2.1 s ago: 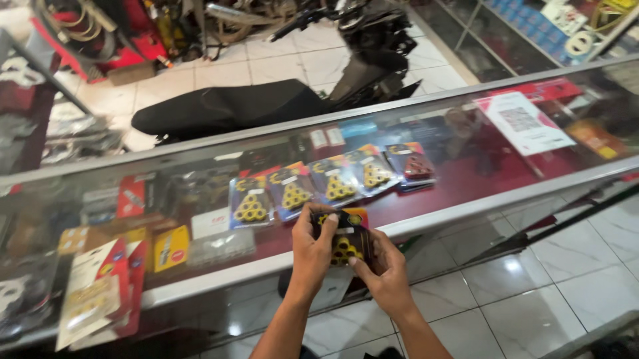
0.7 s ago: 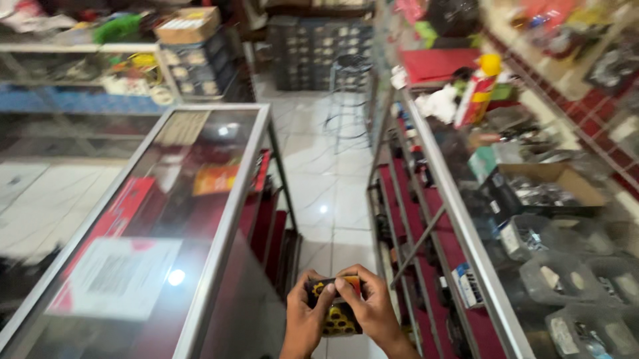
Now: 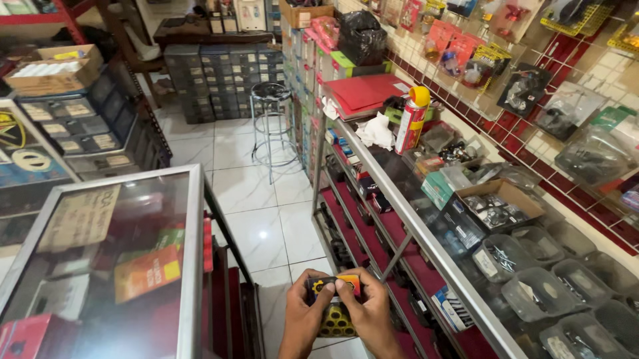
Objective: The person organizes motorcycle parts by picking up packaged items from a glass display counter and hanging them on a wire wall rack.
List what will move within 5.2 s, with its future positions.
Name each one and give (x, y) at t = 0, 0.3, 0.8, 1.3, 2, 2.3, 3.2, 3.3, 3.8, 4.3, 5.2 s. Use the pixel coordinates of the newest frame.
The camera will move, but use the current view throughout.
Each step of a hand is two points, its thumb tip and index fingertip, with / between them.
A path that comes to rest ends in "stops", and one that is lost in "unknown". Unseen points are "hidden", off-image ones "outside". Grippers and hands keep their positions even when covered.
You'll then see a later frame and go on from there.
blister pack of yellow roller weights: (334, 307) (324, 243) (335, 147) (333, 119) (316, 69) (321, 37) outside outside outside outside outside
left hand: (333, 284)/(331, 287) (320, 234)/(320, 235) (332, 153)/(331, 156) (335, 124)/(334, 126) (324, 79)/(324, 82) (331, 47)/(331, 51) outside outside outside outside outside
right hand: (338, 282)/(337, 283) (326, 230)/(326, 233) (337, 146)/(336, 148) (339, 122)/(339, 124) (327, 77)/(327, 79) (336, 48)/(336, 51) outside outside outside outside outside

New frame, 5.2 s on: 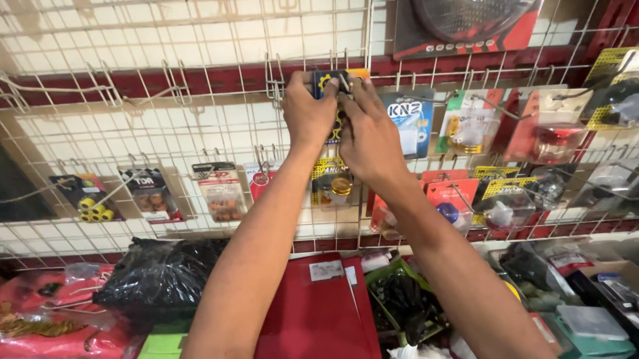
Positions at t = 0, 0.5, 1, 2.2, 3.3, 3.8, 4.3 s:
blister pack of yellow roller weights: (337, 105) (341, 101) (337, 107) (365, 136) hidden hidden hidden
left hand: (334, 80)/(319, 80) (339, 79)/(310, 71) (326, 129)/(315, 86) outside/(499, 315) outside outside unknown
right hand: (353, 127)/(344, 90) (347, 127)/(345, 90) (345, 132)/(341, 93) outside/(572, 334) unknown

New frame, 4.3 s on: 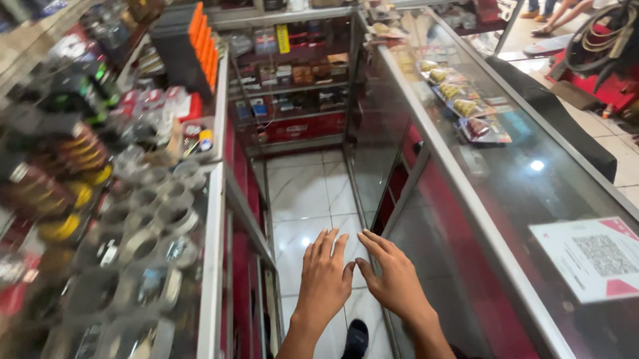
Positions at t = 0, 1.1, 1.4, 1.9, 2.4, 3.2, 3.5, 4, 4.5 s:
blister pack of yellow roller weights: (429, 68) (429, 68) (429, 68) (429, 68) (429, 68) (431, 69) (422, 59) (416, 79) (417, 103)
left hand: (351, 264)/(345, 235) (382, 155)/(383, 138) (378, 131)/(381, 116) (401, 111)/(403, 100) (436, 90)/(433, 74) (432, 88)/(425, 88) (422, 81)/(419, 83) (411, 102)/(423, 104) (432, 117)/(439, 125)
right hand: (360, 262)/(360, 235) (392, 142)/(398, 129) (387, 121)/(395, 110) (402, 111)/(411, 101) (413, 97)/(429, 88) (418, 93)/(437, 87) (419, 91)/(436, 90) (422, 102)/(430, 103) (422, 129)/(428, 130)

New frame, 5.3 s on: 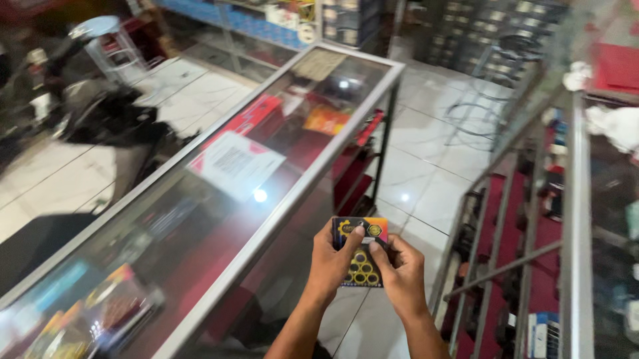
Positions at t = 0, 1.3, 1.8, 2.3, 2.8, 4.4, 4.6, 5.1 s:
blister pack of yellow roller weights: (360, 252) (465, 114) (527, 84) (574, 75) (599, 45) outside outside outside
left hand: (361, 228)/(360, 234) (475, 99)/(473, 105) (537, 75)/(531, 78) (588, 64)/(581, 71) (605, 40)/(608, 44) outside outside outside
right hand: (373, 244)/(368, 243) (474, 116)/(471, 118) (536, 85)/(533, 86) (584, 79)/(579, 82) (610, 49)/(609, 49) outside outside outside

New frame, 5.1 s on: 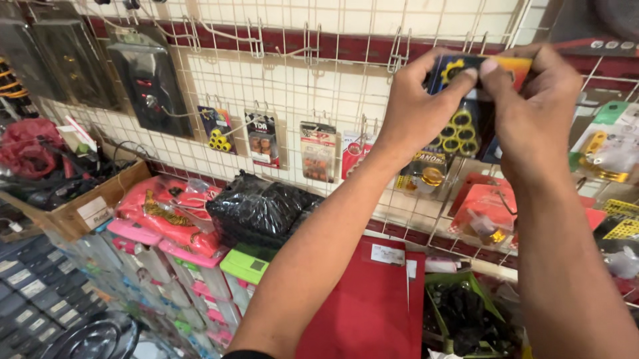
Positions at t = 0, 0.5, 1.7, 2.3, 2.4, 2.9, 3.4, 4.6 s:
blister pack of yellow roller weights: (469, 106) (460, 110) (457, 101) (530, 152) hidden hidden hidden hidden
left hand: (477, 71)/(476, 66) (465, 62)/(463, 67) (449, 111)/(424, 83) outside outside outside unknown
right hand: (486, 63)/(495, 62) (481, 67)/(481, 67) (463, 128)/(471, 90) outside outside unknown

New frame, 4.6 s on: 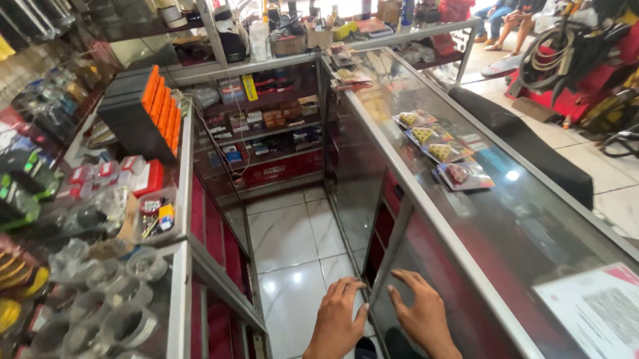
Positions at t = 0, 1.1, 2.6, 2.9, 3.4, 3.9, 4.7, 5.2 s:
blister pack of yellow roller weights: (411, 119) (411, 119) (439, 196) (450, 239) outside outside hidden hidden
left hand: (366, 308)/(363, 289) (408, 145)/(406, 136) (415, 227)/(459, 177) (424, 265)/(484, 229) outside outside unknown
right hand: (390, 289)/(393, 273) (402, 157)/(416, 151) (452, 219)/(459, 216) (466, 263)/(477, 262) outside outside unknown

